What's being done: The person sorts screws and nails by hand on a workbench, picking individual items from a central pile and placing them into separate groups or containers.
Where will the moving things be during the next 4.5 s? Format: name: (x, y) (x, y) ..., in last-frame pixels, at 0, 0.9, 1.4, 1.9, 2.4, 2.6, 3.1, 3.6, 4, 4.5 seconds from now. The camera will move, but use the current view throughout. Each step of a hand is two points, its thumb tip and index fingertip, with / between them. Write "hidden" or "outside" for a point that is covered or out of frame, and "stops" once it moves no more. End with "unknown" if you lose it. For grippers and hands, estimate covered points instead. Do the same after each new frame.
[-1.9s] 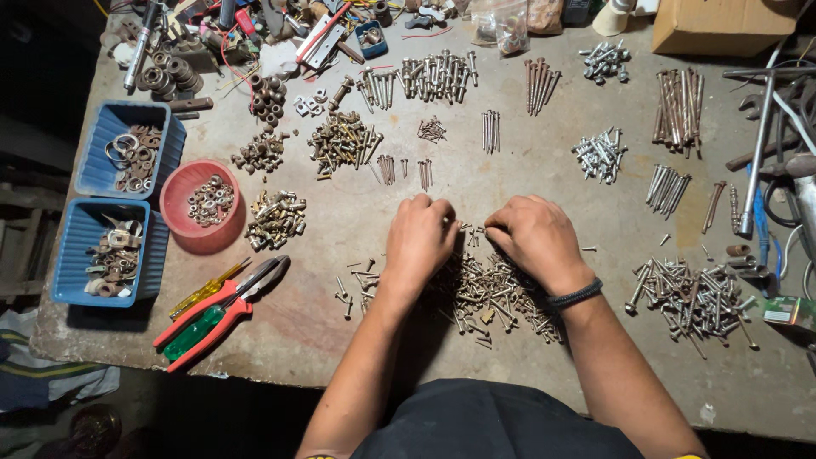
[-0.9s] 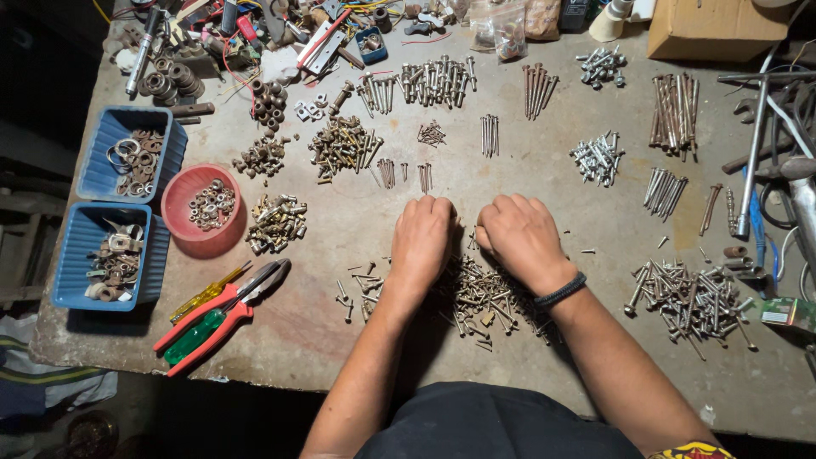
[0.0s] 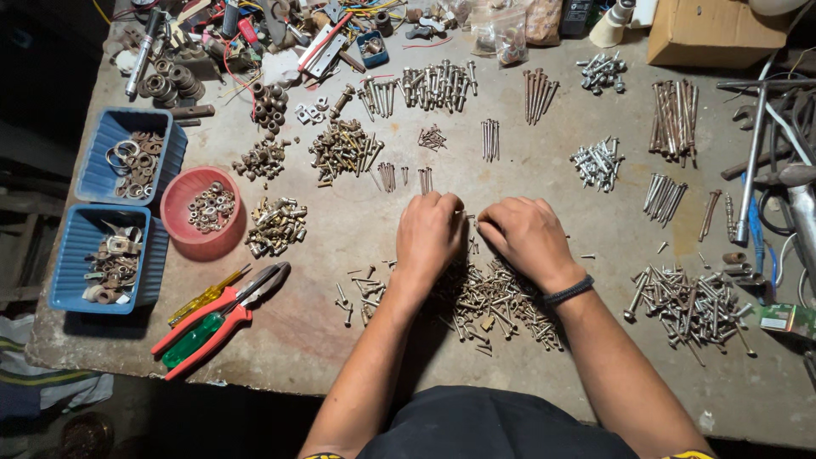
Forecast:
small thin nail: (473, 221) (473, 200) stops
small thin nail: hidden hidden hidden hidden (500, 211) (498, 203) (481, 214) hidden hidden hidden
left hand: (463, 216)/(456, 210) (451, 248)/(447, 240) (447, 252)/(448, 243) (456, 252)/(449, 244) (457, 257)/(448, 246) (457, 256)/(448, 247) (449, 256)/(442, 249) (440, 263)/(437, 254) (440, 263)/(435, 254) (446, 239)/(433, 231)
right hand: (481, 225)/(486, 221) (471, 236)/(472, 222) (476, 250)/(479, 242) (479, 245)/(487, 243) (501, 214)/(503, 206) (496, 206)/(495, 192) (488, 229)/(488, 220) (461, 254)/(459, 243) (465, 241)/(466, 231) (461, 244)/(466, 235)

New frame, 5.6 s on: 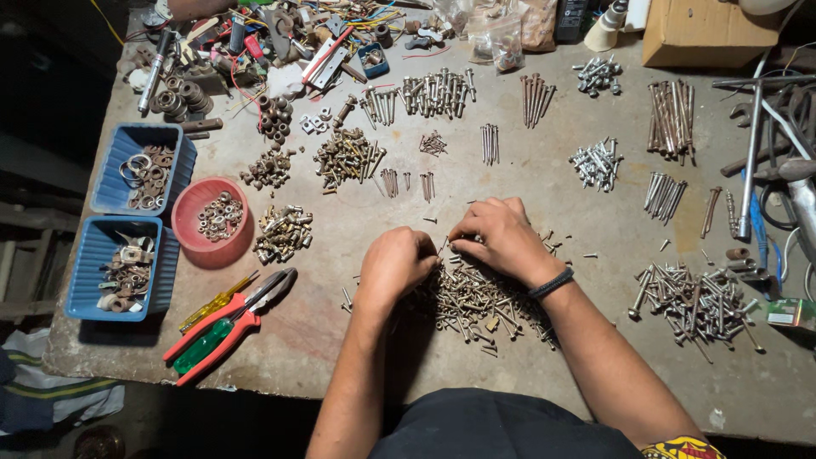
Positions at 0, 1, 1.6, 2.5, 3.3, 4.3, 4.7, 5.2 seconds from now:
small thin nail: (447, 241) (473, 208) hidden hidden hidden hidden hidden hidden
left hand: (437, 261)/(429, 253) (436, 224)/(421, 211) (425, 248)/(415, 243) (459, 248)/(450, 239) (451, 254)/(442, 242) (439, 250)/(434, 240) (441, 245)/(434, 238) (459, 249)/(451, 240)
right hand: (458, 246)/(457, 237) (489, 227)/(490, 216) (461, 221)/(465, 215) (486, 224)/(487, 218) (483, 203)/(489, 200) (462, 257)/(463, 251) (458, 269)/(462, 262) (486, 204)/(490, 199)

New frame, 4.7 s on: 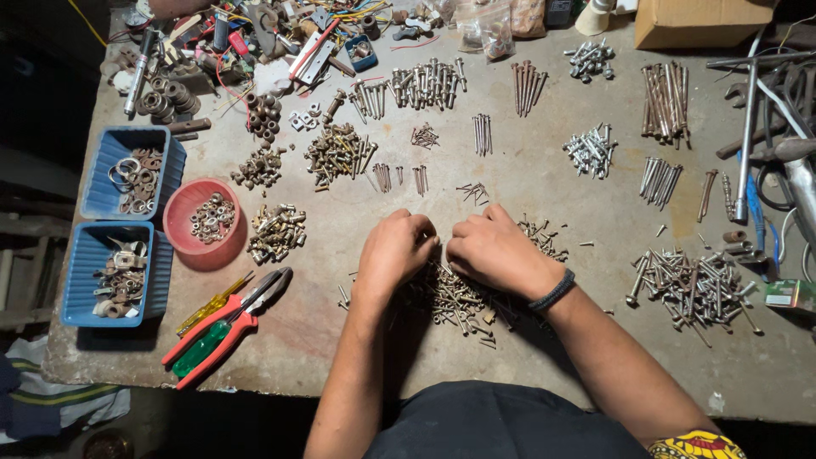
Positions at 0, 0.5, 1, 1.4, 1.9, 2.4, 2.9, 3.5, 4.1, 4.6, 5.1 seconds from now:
left hand: (436, 241)/(429, 235) (454, 245)/(446, 235) (483, 255)/(473, 241) (463, 255)/(457, 242) (466, 246)/(458, 233) (491, 234)/(485, 227) (467, 239)/(461, 234) (463, 246)/(454, 233) (503, 278)/(487, 255) (490, 285)/(481, 259) (480, 284)/(474, 267)
right hand: (453, 265)/(458, 258) (480, 198)/(484, 193) (494, 238)/(493, 228) (516, 242)/(511, 235) (503, 241)/(508, 238) (513, 238)/(523, 240) (511, 241)/(516, 238) (484, 194)/(492, 187) (521, 236)/(517, 227) (518, 254)/(510, 234) (534, 240)/(527, 227)

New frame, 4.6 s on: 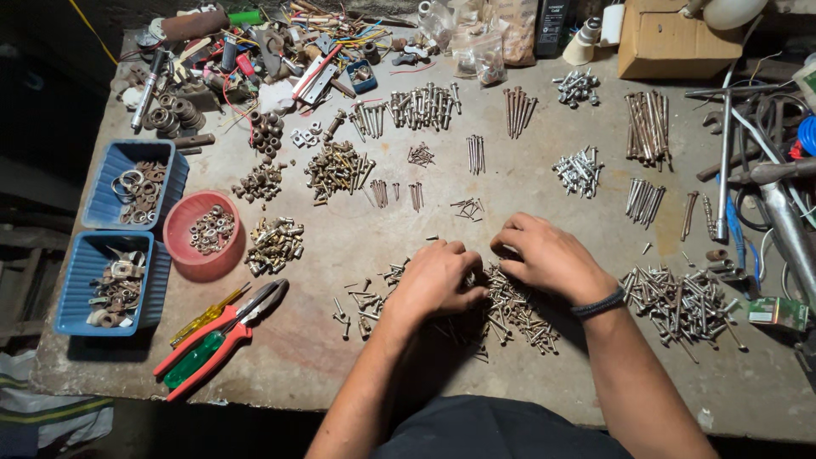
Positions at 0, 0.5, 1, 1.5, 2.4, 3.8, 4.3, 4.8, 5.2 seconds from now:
small rusty nail: hidden hidden hidden hidden hidden (495, 255) (470, 214) hidden hidden
small rusty nail: hidden hidden hidden hidden hidden hidden hidden (482, 264) (463, 215)
left hand: (480, 294)/(471, 269) (470, 293)/(464, 276) (471, 288)/(464, 273) (491, 255)/(482, 246) (504, 259)/(495, 248) (482, 267)/(467, 260) (469, 267)/(452, 259) stops
right hand: (506, 263)/(499, 244) (522, 250)/(515, 238) (512, 254)/(512, 246) (510, 256)/(512, 249) (507, 209)/(508, 201) (501, 255)/(499, 244) (473, 216)/(478, 209) (489, 262)/(492, 252) (467, 215)/(477, 207)

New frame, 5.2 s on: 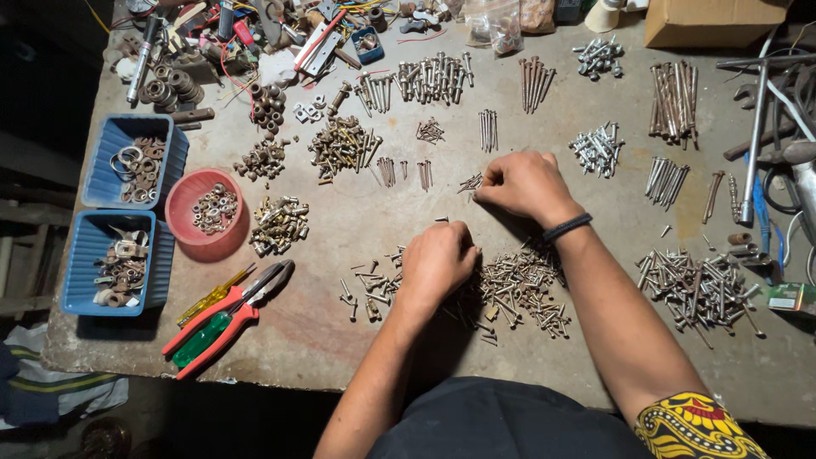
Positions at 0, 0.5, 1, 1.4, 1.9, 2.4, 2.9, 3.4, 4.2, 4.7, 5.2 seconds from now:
small rusty nail: hidden hidden (479, 252) (481, 243) (490, 175) hidden hidden hidden hidden hidden hidden
left hand: (478, 251)/(460, 243) (463, 247)/(456, 243) (469, 252)/(460, 244) (467, 254)/(461, 246) (476, 257)/(457, 247) (464, 247)/(450, 236) (481, 264)/(474, 249) (493, 268)/(492, 254) (484, 248)/(474, 237) (474, 196)/(465, 189) (466, 222)/(453, 210)
right hand: (479, 195)/(490, 187) (485, 249)/(493, 239) (485, 249)/(495, 241) (485, 241)/(495, 235) (491, 172)/(508, 177) (521, 241)/(521, 231) (524, 251)/(521, 242) (522, 261)/(516, 250) (521, 250)/(516, 241) (505, 212)/(511, 207) (502, 200)/(507, 195)

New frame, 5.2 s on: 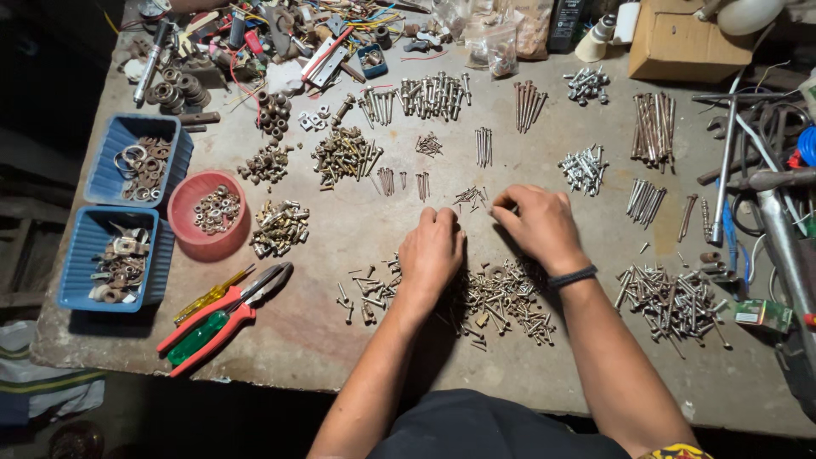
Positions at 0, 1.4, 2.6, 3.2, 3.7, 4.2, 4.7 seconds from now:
left hand: (461, 232)/(449, 221) (496, 267)/(477, 254) (465, 269)/(461, 260) (475, 274)/(471, 262) (454, 270)/(450, 256) stops
right hand: (496, 212)/(500, 207) (485, 207)/(487, 201) (512, 271)/(511, 258) (498, 275)/(502, 266) (483, 273)/(481, 262) (474, 276)/(468, 263) (481, 258)/(483, 251)

